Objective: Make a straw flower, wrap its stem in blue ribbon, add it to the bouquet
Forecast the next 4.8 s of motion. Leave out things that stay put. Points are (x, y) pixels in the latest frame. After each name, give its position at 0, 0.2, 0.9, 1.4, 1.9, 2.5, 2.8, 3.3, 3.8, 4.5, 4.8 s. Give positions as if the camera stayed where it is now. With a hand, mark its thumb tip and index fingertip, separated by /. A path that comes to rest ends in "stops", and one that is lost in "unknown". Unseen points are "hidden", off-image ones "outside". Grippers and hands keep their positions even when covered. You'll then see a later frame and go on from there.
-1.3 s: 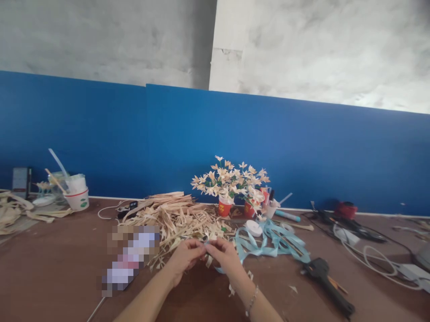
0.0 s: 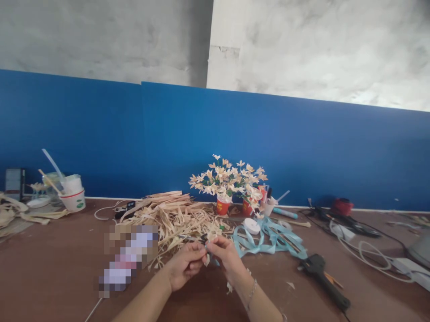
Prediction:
left hand: (207, 251)/(203, 257) (207, 250)/(203, 256) (207, 248)/(202, 252) (207, 247)/(203, 254) (206, 242)/(205, 241) (202, 238)/(200, 244) (205, 243)/(203, 243) (205, 247)/(205, 247) (207, 249)/(206, 252) (207, 247)/(203, 252) (207, 251)/(205, 254)
right hand: (207, 245)/(210, 248) (208, 245)/(210, 248) (207, 241)/(207, 245) (207, 242)/(206, 243) (207, 241)/(210, 247) (208, 247)/(208, 246) (212, 251)/(203, 241) (212, 251)/(210, 251) (210, 254)/(209, 256) (212, 251)/(208, 250) (211, 255)/(209, 257)

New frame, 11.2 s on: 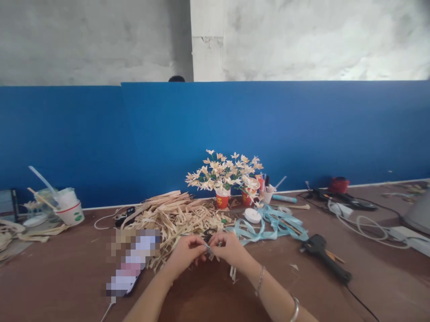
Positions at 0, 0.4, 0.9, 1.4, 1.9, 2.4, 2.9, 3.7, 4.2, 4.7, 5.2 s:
right hand: (211, 249)/(209, 254) (208, 250)/(209, 254) (209, 247)/(209, 251) (208, 244)/(209, 247) (211, 239)/(208, 237) (210, 251)/(208, 253) (206, 243)/(208, 245) (209, 240)/(210, 241) (208, 239)/(211, 244) (210, 239)/(212, 245) (211, 242)/(214, 246)

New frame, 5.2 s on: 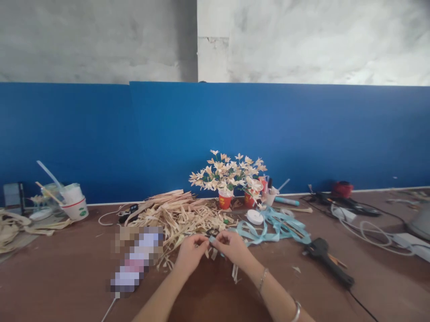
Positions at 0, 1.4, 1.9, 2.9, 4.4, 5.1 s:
black hot glue gun: (327, 259) (334, 256) (351, 253) (231, 249) stops
right hand: (214, 242)/(217, 246) (333, 259)/(332, 256) (341, 254)/(342, 250) (234, 253)/(232, 251) stops

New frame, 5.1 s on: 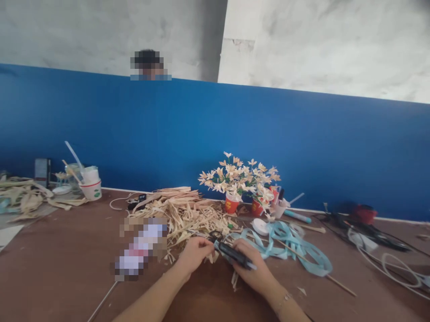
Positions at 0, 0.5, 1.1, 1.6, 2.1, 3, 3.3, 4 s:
light blue ribbon: (284, 244) (283, 244) (283, 247) (271, 243) (271, 245) (280, 244) stops
black hot glue gun: (233, 255) (233, 255) (242, 254) (271, 236) (344, 294) stops
right hand: (234, 259)/(233, 259) (234, 258)/(233, 258) (238, 257)/(236, 253) (270, 245)/(269, 238) (356, 308)/(360, 309) (216, 243)/(217, 251) (216, 244)/(216, 251) (217, 244)/(220, 254)

